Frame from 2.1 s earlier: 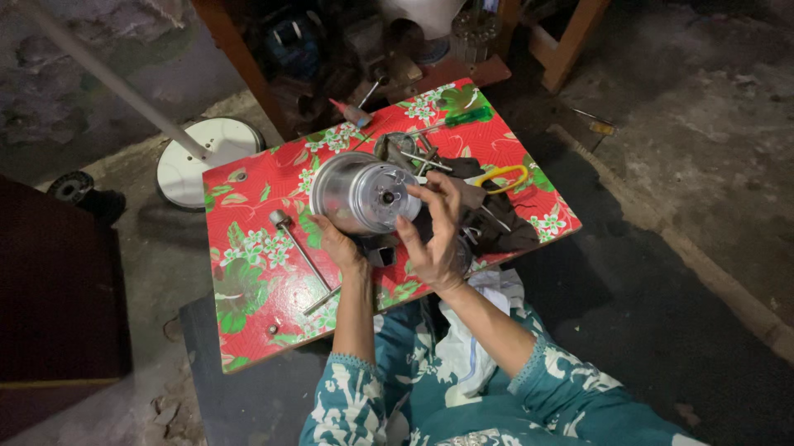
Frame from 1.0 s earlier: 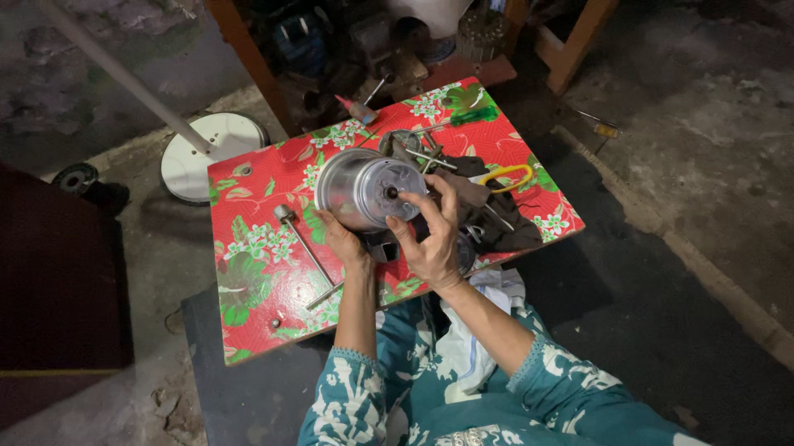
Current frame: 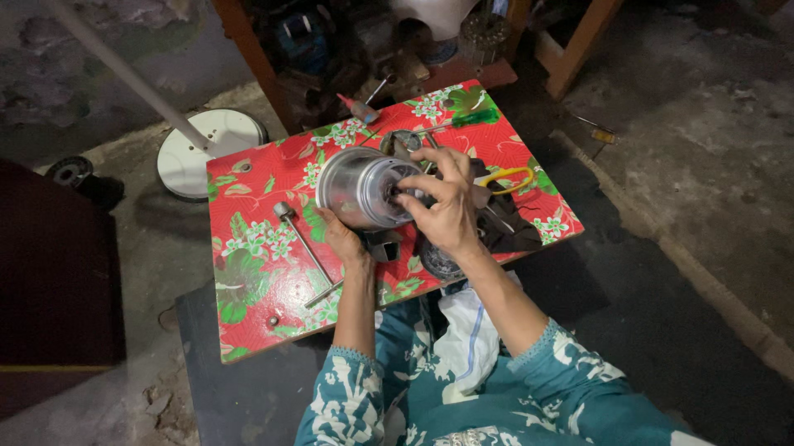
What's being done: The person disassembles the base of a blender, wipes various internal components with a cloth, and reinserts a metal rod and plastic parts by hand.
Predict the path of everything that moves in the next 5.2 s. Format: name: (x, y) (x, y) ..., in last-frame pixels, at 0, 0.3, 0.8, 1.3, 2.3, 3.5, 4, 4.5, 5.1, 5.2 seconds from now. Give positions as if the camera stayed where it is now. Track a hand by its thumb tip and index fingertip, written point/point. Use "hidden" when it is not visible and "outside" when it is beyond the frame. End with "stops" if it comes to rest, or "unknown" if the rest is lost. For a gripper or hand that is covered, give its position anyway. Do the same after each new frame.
steel blender jar: (365, 188) (362, 189) (352, 199) (324, 199) (336, 199) (324, 193) (339, 192) stops
round black blender base cap: (443, 256) (443, 256) (443, 256) (443, 256) (429, 207) (413, 214) stops
dark brown cloth: (498, 221) (498, 221) (498, 221) (498, 221) (498, 221) (482, 209) (465, 185) (464, 176) (450, 189) (465, 182)
left hand: (316, 209)/(341, 194) (314, 208)/(336, 191) (302, 225)/(325, 200) (286, 233)/(308, 203) (290, 231)/(315, 204) (285, 226)/(307, 202) (292, 220)/(320, 194) stops
right hand: (402, 202)/(404, 185) (389, 194)/(393, 184) (420, 145)/(414, 139) (456, 171)/(449, 176) (435, 179)/(439, 187) (437, 211)/(435, 180) (457, 140)/(464, 127) (475, 146)/(472, 137) (450, 174)/(442, 160) (479, 143)/(470, 130)

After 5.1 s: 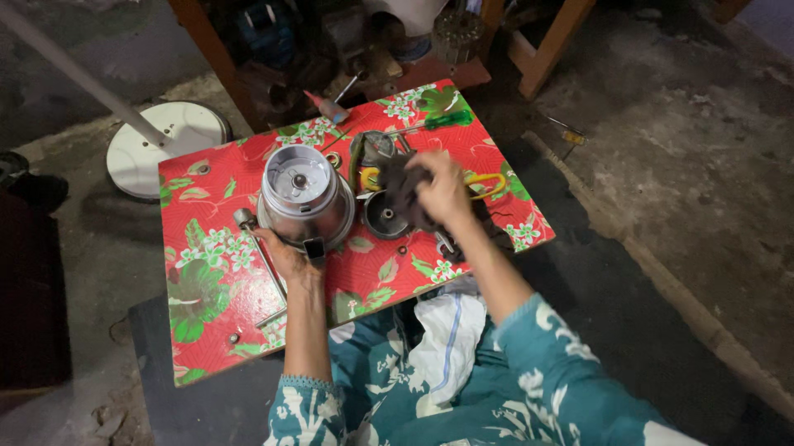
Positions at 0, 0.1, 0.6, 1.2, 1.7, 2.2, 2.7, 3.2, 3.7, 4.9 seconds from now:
steel blender jar: (305, 199) (305, 198) (297, 199) (276, 196) (279, 201) (307, 213) (319, 211) stops
dark brown cloth: (422, 198) (437, 190) (450, 225) (470, 215) (476, 212) (427, 190) stops
small black plastic coupler: hidden hidden hidden hidden hidden hidden hidden (387, 197) (367, 195) (329, 210)
yellow tape measure: (371, 180) (371, 180) (371, 180) (386, 164) (386, 157) (386, 149) stops
left hand: (253, 227)/(280, 199) (254, 228)/(283, 200) (247, 231)/(277, 203) (232, 234)/(260, 207) (234, 237)/(260, 206) (253, 234)/(279, 212) (262, 227)/(294, 213) stops
right hand: (422, 180)/(413, 165) (451, 148)/(442, 133) (425, 206)/(409, 162) (439, 183)/(426, 166) (444, 168)/(438, 148) (415, 199)/(403, 181) (403, 189)/(404, 178) (406, 180)/(400, 178) (384, 185)/(384, 176) (349, 212)/(326, 202)

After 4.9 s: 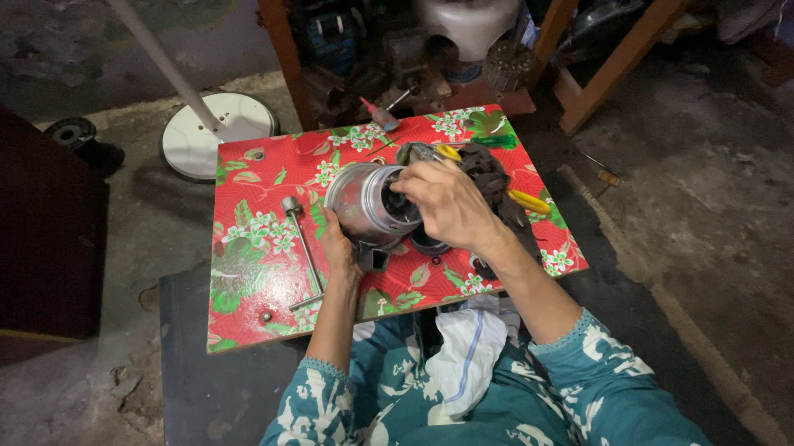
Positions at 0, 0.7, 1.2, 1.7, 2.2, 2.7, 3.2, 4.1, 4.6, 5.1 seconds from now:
right hand: (415, 200)/(397, 188) (405, 208)/(396, 183) (411, 206)/(396, 192) (410, 202)/(390, 185) (405, 216)/(389, 197) (408, 213)/(396, 202) (416, 207)/(399, 200) (402, 213)/(396, 185) (411, 209)/(395, 185) (411, 201)/(395, 186)

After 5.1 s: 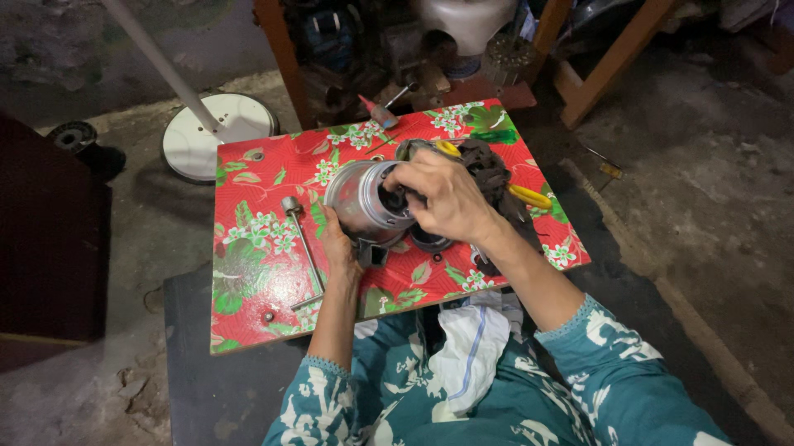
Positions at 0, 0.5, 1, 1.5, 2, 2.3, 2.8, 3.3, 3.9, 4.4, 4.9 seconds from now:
left hand: (320, 206)/(347, 199) (330, 203)/(353, 192) stops
right hand: (410, 198)/(393, 183) (400, 210)/(391, 190) (410, 209)/(399, 177) (389, 202)/(416, 184) (415, 202)/(391, 188) (407, 198)/(401, 168) (401, 201)/(394, 182) (399, 195)/(408, 174) (406, 199)/(390, 178) (415, 185)/(397, 166) (392, 205)/(398, 178)

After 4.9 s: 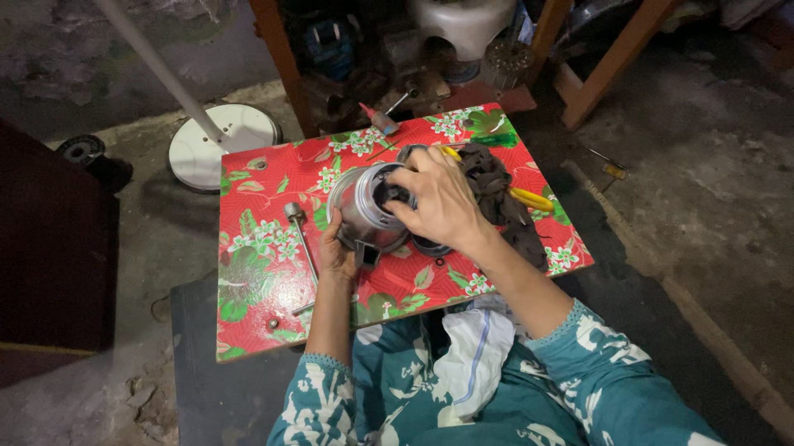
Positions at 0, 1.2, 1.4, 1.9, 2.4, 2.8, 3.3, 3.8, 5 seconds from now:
steel blender jar: (372, 206) (373, 208) (374, 207) (373, 207) (374, 207) (379, 198) (399, 191) stops
small black plastic coupler: (392, 192) (394, 199) (396, 200) (396, 197) (398, 197) (401, 191) (405, 180) (416, 186) (410, 188)
left hand: (333, 209)/(351, 200) (335, 209)/(355, 201) (337, 209)/(355, 201) (335, 210)/(355, 202) (337, 208)/(352, 199) (335, 193)/(338, 184) (416, 214)/(385, 142) (425, 217)/(423, 152) (413, 219)/(415, 157)
right hand: (389, 209)/(394, 183) (408, 208)/(389, 192) (418, 203)/(391, 205) (388, 208)/(417, 188) (411, 210)/(398, 189) (412, 204)/(412, 173) (420, 192)/(423, 164) (411, 200)/(428, 173) (413, 205)/(407, 183)

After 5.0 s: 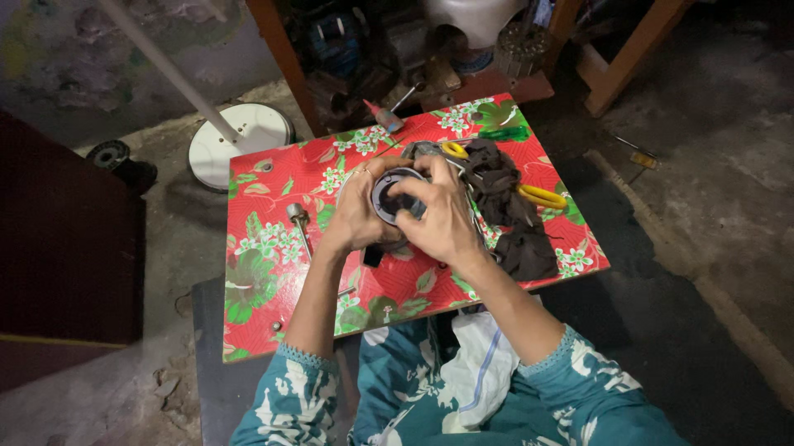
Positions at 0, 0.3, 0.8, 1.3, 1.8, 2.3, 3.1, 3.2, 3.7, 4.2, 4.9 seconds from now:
right hand: (402, 215)/(396, 193) (401, 210)/(400, 182) (402, 207)/(389, 184) (393, 207)/(406, 178) (395, 209)/(399, 188) (403, 211)/(395, 177) (403, 210)/(392, 188) (406, 208)/(390, 188) (387, 213)/(411, 186) (393, 214)/(399, 184) (404, 212)/(393, 188)

